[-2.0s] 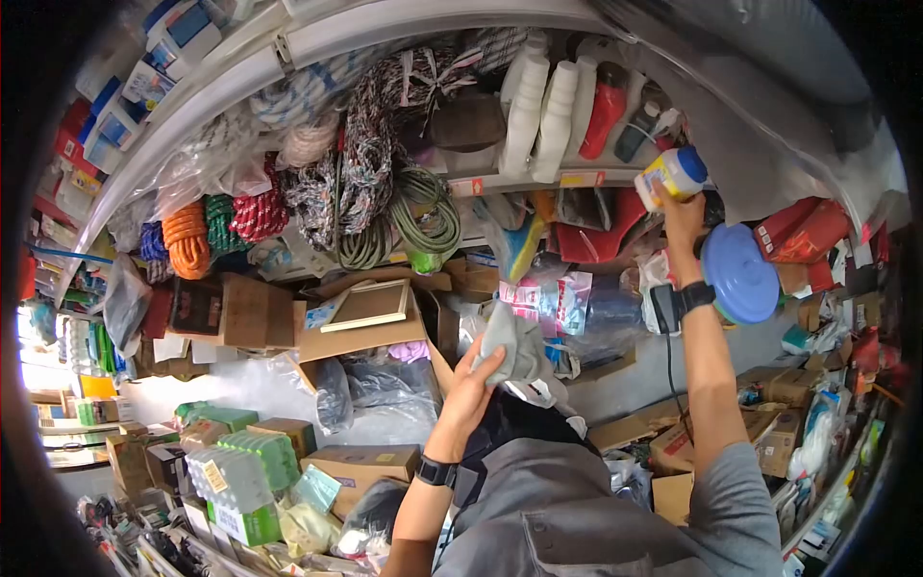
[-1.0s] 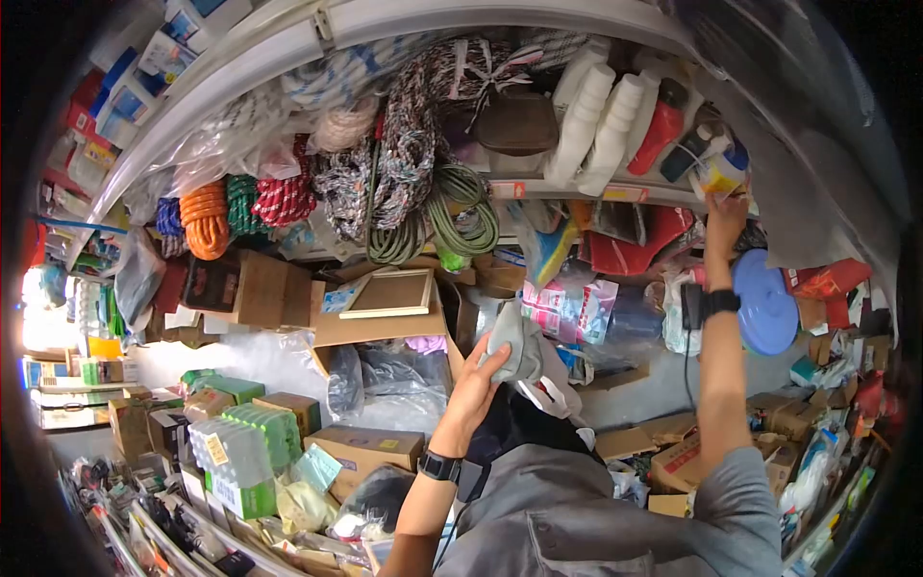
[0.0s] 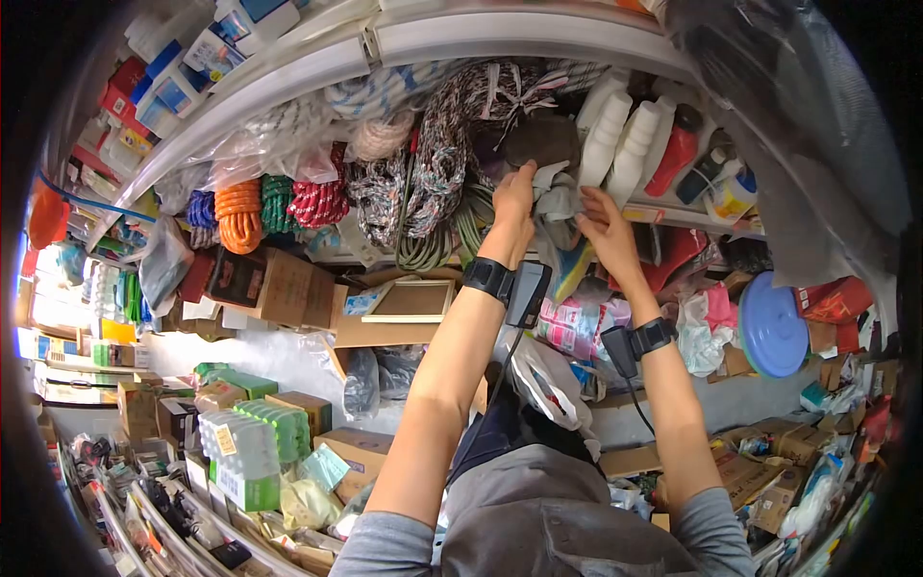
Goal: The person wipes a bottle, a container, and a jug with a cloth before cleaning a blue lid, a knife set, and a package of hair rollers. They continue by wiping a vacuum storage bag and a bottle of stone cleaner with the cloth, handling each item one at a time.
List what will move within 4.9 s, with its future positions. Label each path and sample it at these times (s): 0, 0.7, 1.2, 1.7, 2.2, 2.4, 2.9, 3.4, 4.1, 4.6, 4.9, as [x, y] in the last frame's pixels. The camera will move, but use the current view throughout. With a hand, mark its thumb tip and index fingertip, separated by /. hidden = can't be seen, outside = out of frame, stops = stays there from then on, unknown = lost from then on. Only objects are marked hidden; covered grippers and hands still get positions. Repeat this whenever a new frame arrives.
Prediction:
grey cleaning cloth: [555, 202] [551, 203] [551, 138] [561, 135] [509, 184] [527, 248] [576, 140] [512, 145] [528, 131] [555, 129] [542, 160]
left hand: [528, 163]/[533, 169] [529, 164]/[525, 177] [569, 162]/[567, 141] [565, 144]/[565, 120] [496, 210]/[508, 187] [517, 244]/[514, 232] [525, 164]/[499, 152] [524, 177]/[511, 161] [533, 165]/[495, 131] [538, 164]/[497, 138] [530, 172]/[497, 139]
right hand: [580, 217]/[585, 190] [577, 217]/[584, 190] [575, 222]/[581, 198] [559, 202]/[577, 158] [559, 216]/[571, 177] [526, 275]/[528, 235] [589, 148]/[600, 129] [517, 156]/[507, 136] [530, 142]/[527, 137] [557, 159]/[553, 148] [549, 186]/[549, 168]

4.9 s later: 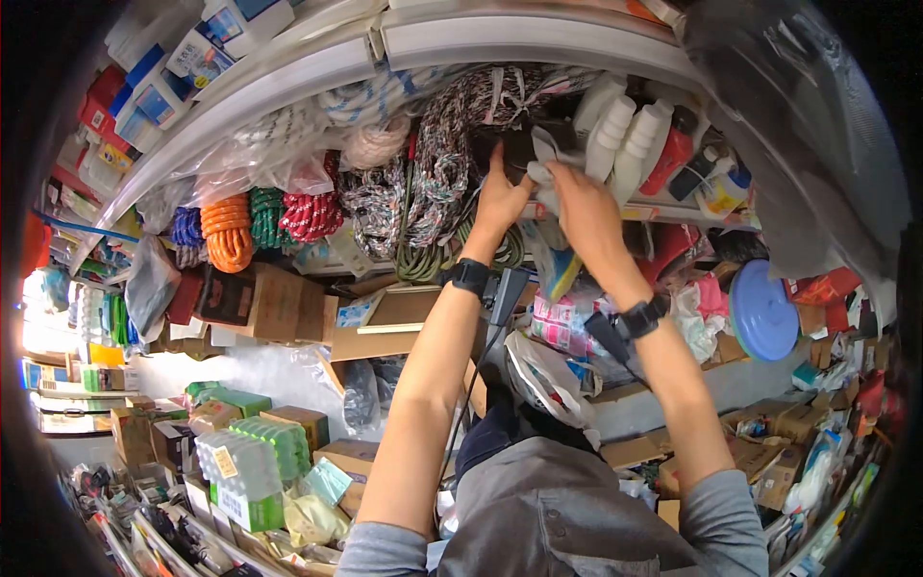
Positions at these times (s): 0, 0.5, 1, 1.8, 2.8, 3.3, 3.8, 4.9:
white jar with blue lid and yellow label: [725, 189] [725, 189] [725, 189] [728, 193] [715, 241] [576, 149] [539, 127] [550, 125]
grey cleaning cloth: [548, 166] [523, 284] [506, 321] [482, 342] [511, 334] [493, 340] [487, 339] [501, 346]
left hand: [533, 177]/[496, 144] [520, 288]/[524, 277] [500, 325]/[503, 314] [472, 343]/[476, 333] [506, 336]/[507, 325] [486, 344]/[489, 332] [480, 343]/[485, 333] [494, 349]/[498, 340]
right hand: [556, 192]/[556, 173] [551, 279]/[550, 259] [542, 203]/[558, 158] [708, 213]/[734, 214] [704, 253]/[726, 243] [566, 187]/[605, 138] [517, 151]/[563, 117] [552, 177]/[598, 139]

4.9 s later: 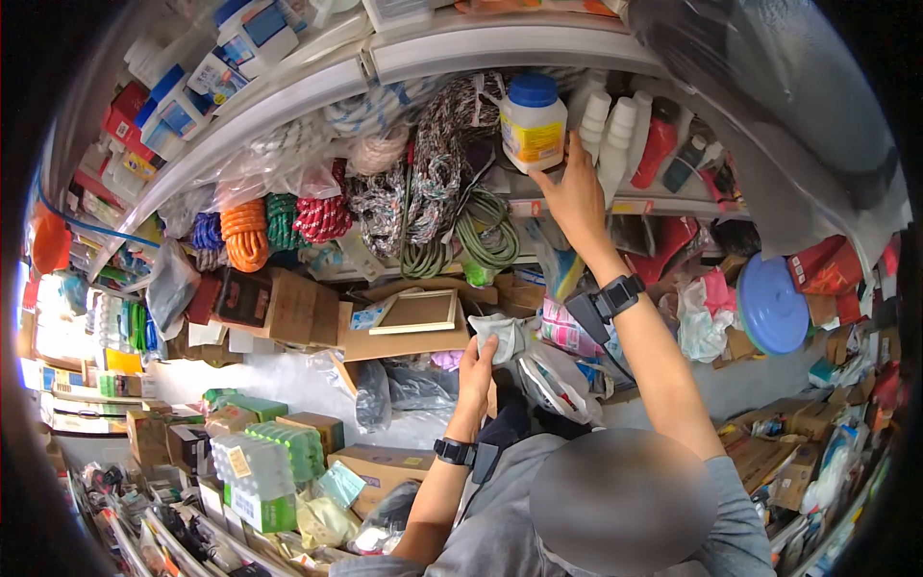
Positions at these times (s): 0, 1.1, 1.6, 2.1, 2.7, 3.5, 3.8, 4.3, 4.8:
grey cleaning cloth: [499, 336] [480, 339] [476, 332] [478, 337] [483, 344] [489, 346] [485, 349] [509, 329] [624, 301]
red drain cleaner bottle with black cap: [656, 149] [656, 149] [656, 149] [656, 149] [656, 149] [659, 144] [664, 147] [686, 208] [699, 346]
left hand: [491, 339]/[497, 331] [474, 341]/[478, 333] [471, 335]/[477, 329] [475, 338]/[478, 330] [478, 344]/[482, 336] [485, 346]/[487, 339] [480, 349]/[481, 343] [499, 330]/[507, 326] [595, 309]/[608, 296]
right hand: [535, 171]/[576, 133] [518, 133]/[555, 102] [524, 121]/[547, 81] [617, 198]/[633, 185] [654, 166]/[664, 160] [644, 155]/[659, 161] [649, 157]/[665, 169] [681, 221]/[678, 221] [701, 340]/[675, 325]

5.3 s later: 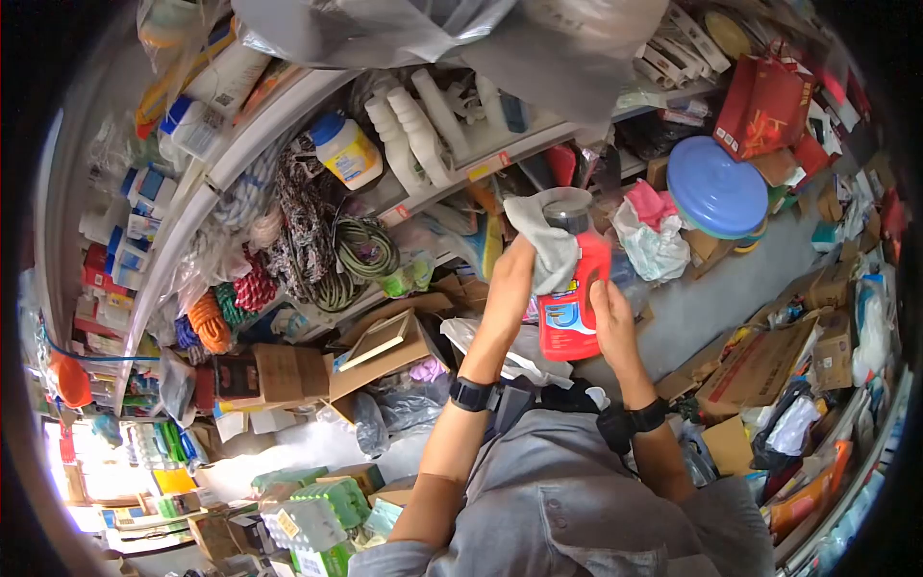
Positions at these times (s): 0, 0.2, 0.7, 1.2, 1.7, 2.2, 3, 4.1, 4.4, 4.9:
grey cleaning cloth: [545, 242] [575, 249] [592, 254] [618, 281] [639, 297] [625, 309] [603, 307] [518, 308] [529, 303] [596, 334]
red drain cleaner bottle with black cap: [574, 291] [605, 304] [615, 354] [597, 359] [613, 364] [660, 304] [626, 370] [607, 355] [608, 347] [615, 308]
left hand: [524, 235]/[542, 232] [567, 251]/[566, 237] [594, 297]/[606, 256] [632, 289]/[621, 281] [632, 307]/[649, 284] [607, 319]/[612, 290] [591, 268]/[588, 274] [522, 280]/[549, 270] [529, 275]/[563, 253] [577, 319]/[576, 291]
right hand: [599, 280]/[579, 276] [614, 287]/[599, 283] [614, 302]/[614, 292] [600, 321]/[606, 330] [617, 318]/[613, 319] [653, 301]/[639, 310] [608, 343]/[615, 337] [612, 348]/[618, 348] [618, 335]/[617, 338] [621, 310]/[619, 318]

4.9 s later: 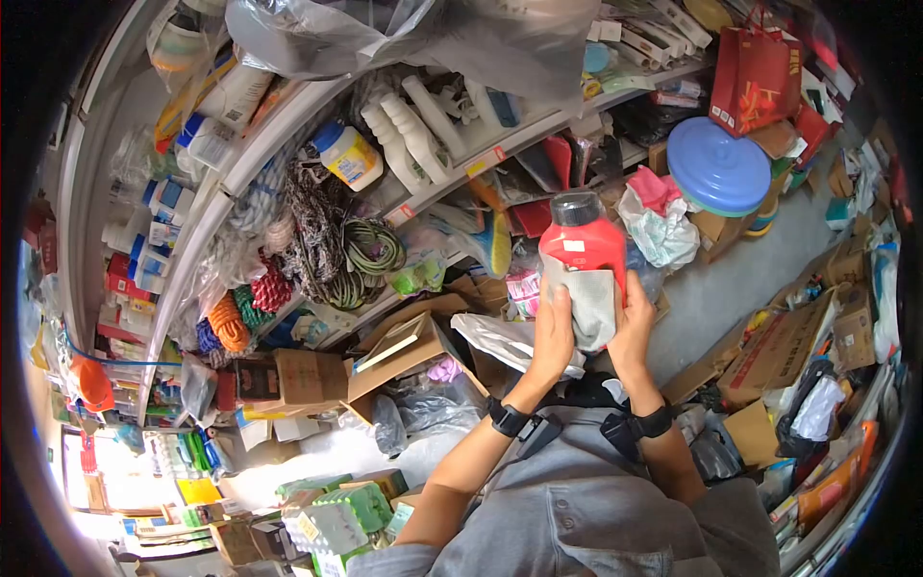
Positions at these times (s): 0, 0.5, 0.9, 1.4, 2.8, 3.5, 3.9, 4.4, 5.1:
grey cleaning cloth: [586, 303] [586, 330] [530, 256] [540, 234] [559, 349] [551, 241] [522, 296] [550, 330] [463, 296]
red drain cleaner bottle with black cap: [584, 260] [610, 243] [596, 256] [580, 264] [598, 268] [553, 326] [566, 293] [565, 251] [488, 239]
left hand: [562, 287]/[563, 262] [565, 317]/[571, 301] [507, 256]/[521, 247] [566, 283]/[551, 237] [542, 294]/[569, 291] [499, 250]/[530, 256] [507, 278]/[536, 270] [513, 299]/[547, 285] [445, 280]/[466, 272]
right hand: [608, 277]/[610, 287] [640, 241]/[620, 245] [628, 247]/[607, 245] [595, 259]/[586, 266] [633, 260]/[607, 255] [575, 301]/[548, 313] [589, 277]/[571, 283] [582, 261]/[581, 246] [475, 263]/[485, 253]

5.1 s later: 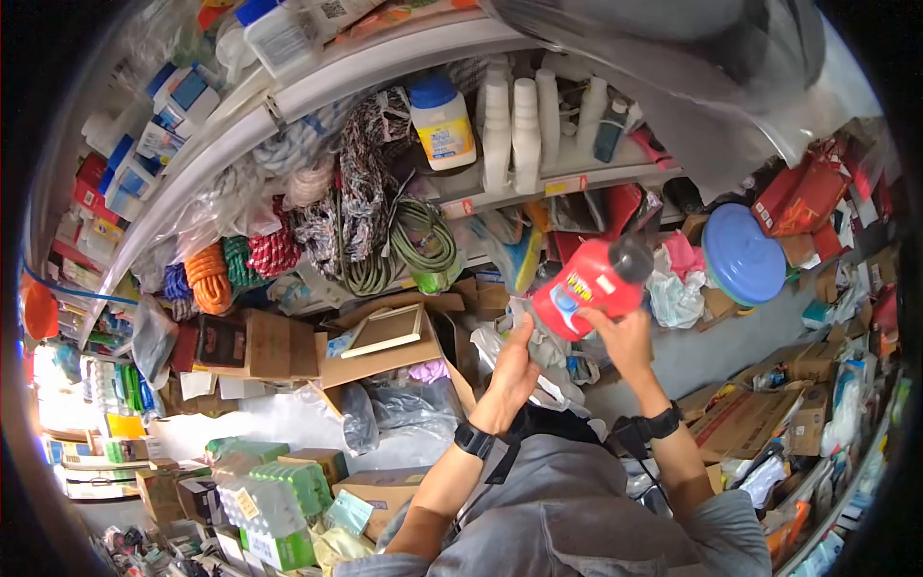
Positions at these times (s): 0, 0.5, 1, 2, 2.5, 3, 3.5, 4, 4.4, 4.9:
grey cleaning cloth: [539, 335] [498, 343] [498, 343] [503, 349] [497, 351] [502, 346] [491, 317] [534, 83] [522, 154] [501, 132]
red drain cleaner bottle with black cap: [591, 288] [599, 157] [580, 119] [578, 98] [580, 96] [576, 117] stops
left hand: [527, 314]/[546, 309] [484, 330]/[501, 328] [479, 335]/[492, 330] [487, 341]/[499, 334] [478, 343]/[494, 336] [485, 336]/[500, 329] [476, 315]/[484, 306] [542, 111]/[551, 76] [534, 189]/[538, 153] [518, 166]/[491, 128]
right hand: [581, 314]/[590, 304] [587, 167]/[603, 167] [574, 125]/[597, 120] [549, 104]/[568, 86] [538, 107]/[561, 107] [522, 167]/[547, 157] [534, 187]/[553, 169] [578, 290]/[583, 274] [603, 305]/[606, 294] [564, 228]/[569, 213]

